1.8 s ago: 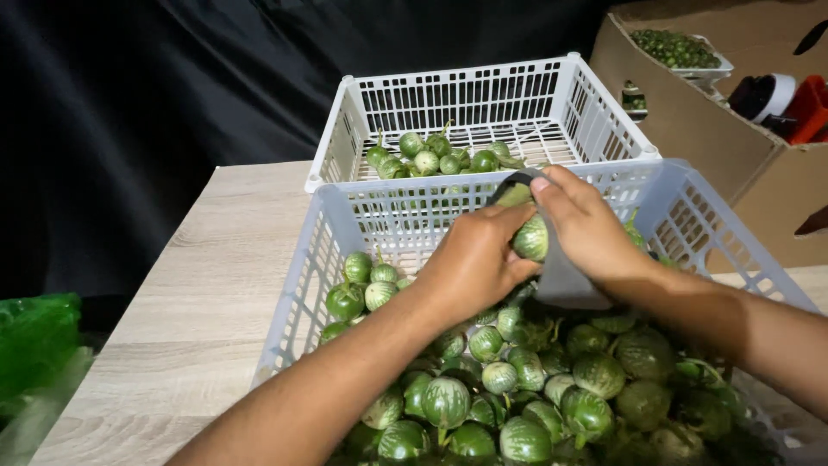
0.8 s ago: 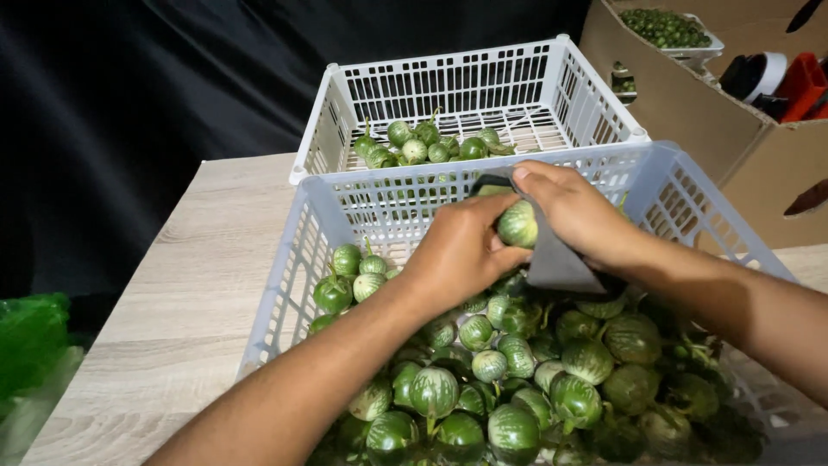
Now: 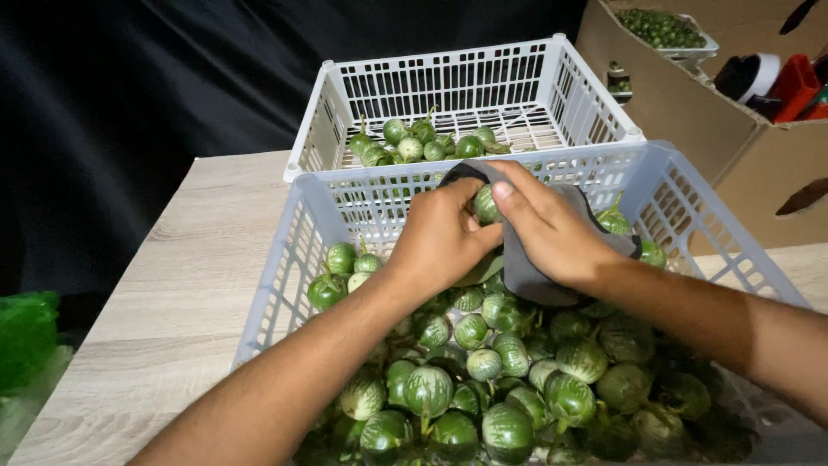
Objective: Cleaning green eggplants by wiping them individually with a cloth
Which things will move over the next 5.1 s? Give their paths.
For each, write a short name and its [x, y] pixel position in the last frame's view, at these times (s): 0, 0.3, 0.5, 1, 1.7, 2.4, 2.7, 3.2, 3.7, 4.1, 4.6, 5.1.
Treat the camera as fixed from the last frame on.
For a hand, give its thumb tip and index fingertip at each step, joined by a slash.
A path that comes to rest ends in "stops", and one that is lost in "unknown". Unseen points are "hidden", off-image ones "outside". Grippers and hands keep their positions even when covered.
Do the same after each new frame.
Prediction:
grey and green cloth: [537, 246] [555, 243] [541, 250] [539, 243] [551, 230] [536, 250] [530, 247] [528, 248] [551, 246] [541, 240] [525, 246] [542, 249]
round green eggplant: [489, 203] [519, 227] [499, 216] [504, 211] [472, 201] [474, 207] [485, 204] [478, 199] [519, 217] [510, 203] [482, 195] [514, 216]
left hand: [503, 217]/[488, 205] [523, 255]/[524, 197] [511, 245]/[507, 202] [520, 235]/[517, 194] [496, 215]/[474, 219] [492, 230]/[470, 219] [499, 230]/[486, 190] [502, 220]/[477, 193] [520, 250]/[530, 196] [511, 234]/[505, 195] [496, 217]/[474, 177] [520, 248]/[516, 192]
right hand: [502, 180]/[469, 161] [527, 164]/[506, 183] [508, 185]/[482, 191] [519, 172]/[494, 181] [488, 214]/[468, 170] [499, 197]/[468, 172] [509, 183]/[481, 170] [509, 191]/[481, 167] [539, 171]/[513, 171] [530, 156]/[504, 153] [509, 189]/[488, 161] [532, 179]/[514, 177]

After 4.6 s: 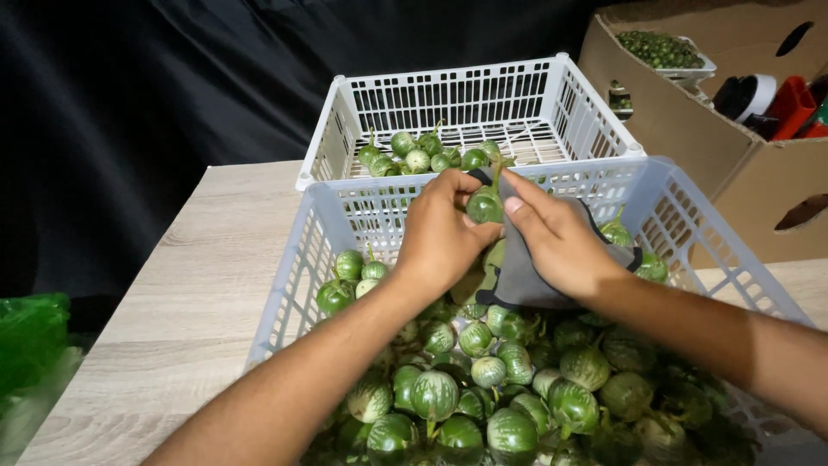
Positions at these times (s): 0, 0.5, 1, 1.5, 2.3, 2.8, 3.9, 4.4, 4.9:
grey and green cloth: [528, 256] [544, 261] [526, 259] [536, 252] [545, 260] [532, 259] [548, 263] [535, 269] [549, 257]
round green eggplant: [486, 207] [517, 227] [489, 210] [510, 203] [527, 223] [515, 210] [523, 229] [504, 223] [528, 214]
left hand: [500, 228]/[479, 189] [523, 258]/[520, 205] [505, 226]/[485, 200] [515, 231]/[497, 179] [526, 259]/[528, 195] [514, 235]/[504, 190] [538, 265]/[523, 206] [524, 247]/[490, 213] [542, 240]/[515, 195]
right hand: [513, 201]/[493, 174] [535, 192]/[517, 190] [526, 193]/[500, 183] [541, 180]/[518, 189] [534, 181]/[517, 191] [536, 181]/[515, 194] [538, 180]/[521, 200] [517, 197]/[495, 199] [540, 177]/[518, 187]

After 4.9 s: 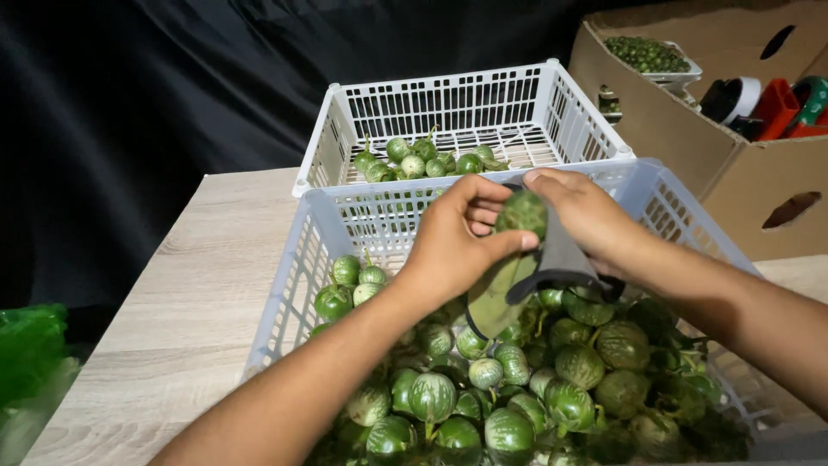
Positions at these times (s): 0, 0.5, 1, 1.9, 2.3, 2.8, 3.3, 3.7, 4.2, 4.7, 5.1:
grey and green cloth: [543, 259] [530, 270] [546, 264] [536, 260] [524, 249] [517, 238] [529, 229] [514, 244] [527, 243] [534, 256] [527, 250]
round green eggplant: [521, 216] [505, 216] [527, 227] [514, 225] [501, 206] [493, 195] [506, 196] [498, 199] [502, 204] [514, 226] [505, 212]
left hand: [536, 242]/[509, 198] [524, 242]/[492, 200] [541, 262]/[518, 206] [519, 231]/[491, 209] [495, 210]/[492, 216] [490, 195]/[493, 211] [505, 213]/[490, 185] [502, 211]/[491, 189] [504, 227]/[487, 180] [516, 254]/[517, 201] [511, 236]/[510, 182]
right hand: [533, 180]/[512, 190] [520, 191]/[490, 178] [517, 157]/[503, 194] [539, 161]/[496, 189] [528, 193]/[501, 159] [505, 212]/[493, 157] [531, 165]/[507, 154] [517, 185]/[498, 164] [534, 171]/[513, 172] [534, 172]/[517, 186] [531, 171]/[514, 176]

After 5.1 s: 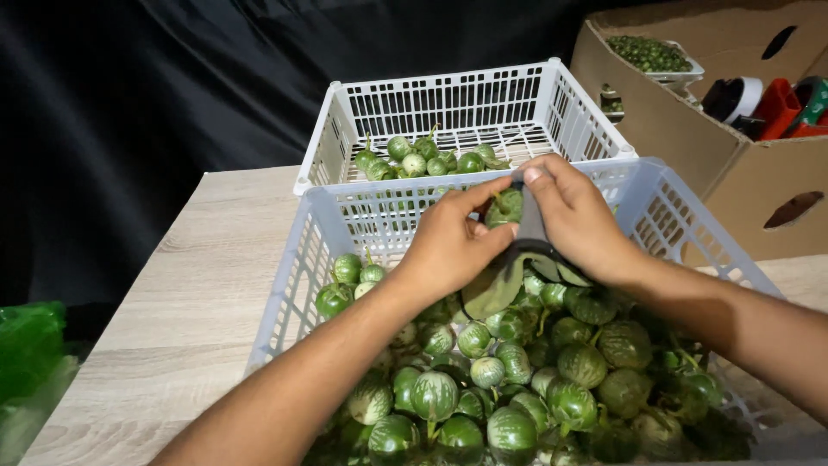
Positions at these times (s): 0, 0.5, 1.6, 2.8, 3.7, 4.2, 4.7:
grey and green cloth: [528, 249] [546, 255] [525, 235] [538, 218] [538, 232] [533, 240] [537, 250]
round green eggplant: [506, 210] [521, 230] [484, 215] [480, 211] [497, 204] [484, 194] [495, 209]
left hand: [512, 234]/[510, 180] [519, 258]/[521, 201] [502, 238]/[476, 205] [495, 241]/[473, 201] [497, 227]/[498, 176] [480, 219]/[476, 173] [502, 236]/[493, 177]
right hand: [532, 169]/[515, 174] [535, 169]/[524, 187] [509, 202]/[508, 179] [536, 163]/[531, 163] [518, 184]/[518, 172] [524, 175]/[501, 161] [520, 179]/[514, 173]

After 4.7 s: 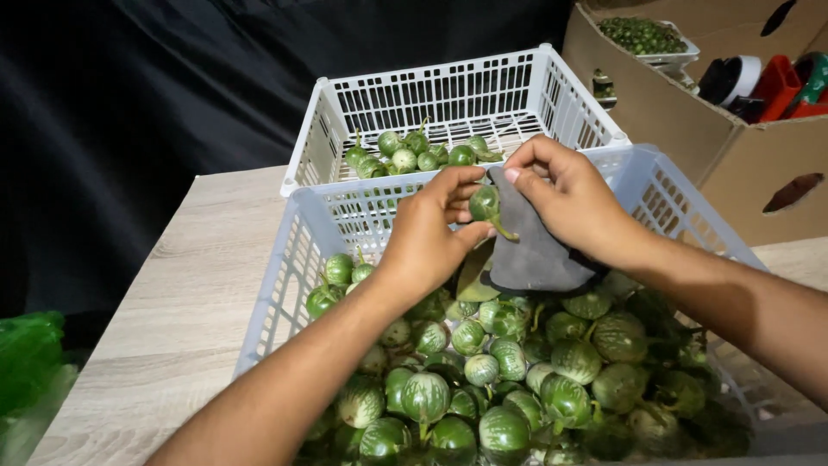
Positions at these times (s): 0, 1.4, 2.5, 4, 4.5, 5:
grey and green cloth: [530, 243] [538, 243] [526, 246] [556, 244] [542, 229] [543, 241]
round green eggplant: [486, 203] [502, 204] [488, 207] [451, 101] [446, 148] hidden
left hand: [494, 231]/[484, 170] [498, 227]/[508, 187] [493, 233]/[484, 188] [451, 114]/[458, 86] [449, 150]/[444, 143] [447, 125]/[462, 105]
right hand: [510, 171]/[504, 165] [515, 178]/[510, 189] [507, 179]/[509, 176] [483, 307]/[477, 303] [491, 319]/[501, 311] [515, 358]/[483, 313]

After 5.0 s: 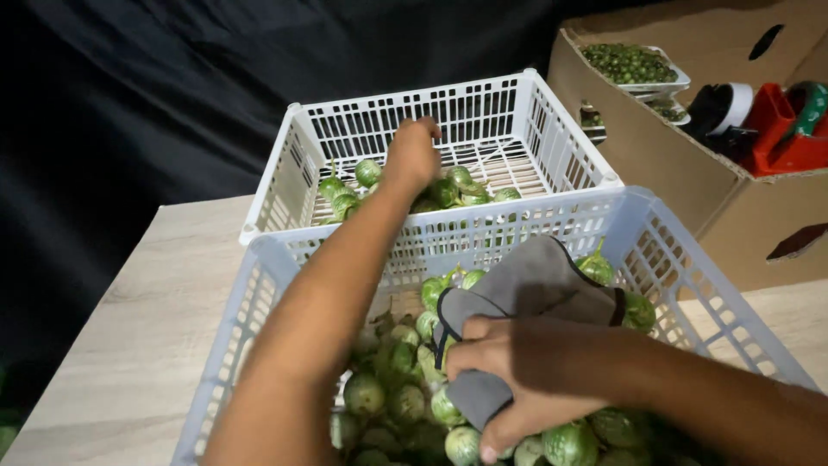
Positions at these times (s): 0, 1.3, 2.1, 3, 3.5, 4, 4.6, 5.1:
grey and green cloth: [524, 308] [528, 319] [499, 334] [511, 329] [519, 327] [510, 330] [508, 329] [517, 324]
round green eggplant: hidden [453, 295] [445, 288] [444, 299] [472, 299] [445, 288] [456, 274] [471, 289]
left hand: [423, 160]/[438, 139] [456, 314]/[449, 256] [468, 287]/[443, 258] [460, 301]/[449, 274] [479, 334]/[464, 272] [452, 302]/[439, 271] [465, 319]/[444, 267] [473, 323]/[460, 256]
right hand: [493, 460]/[459, 389] [491, 263]/[496, 250] [458, 285]/[449, 223] [443, 298]/[440, 258] [485, 237]/[462, 253] [444, 287]/[433, 249] [472, 247]/[460, 244] [486, 233]/[461, 244]

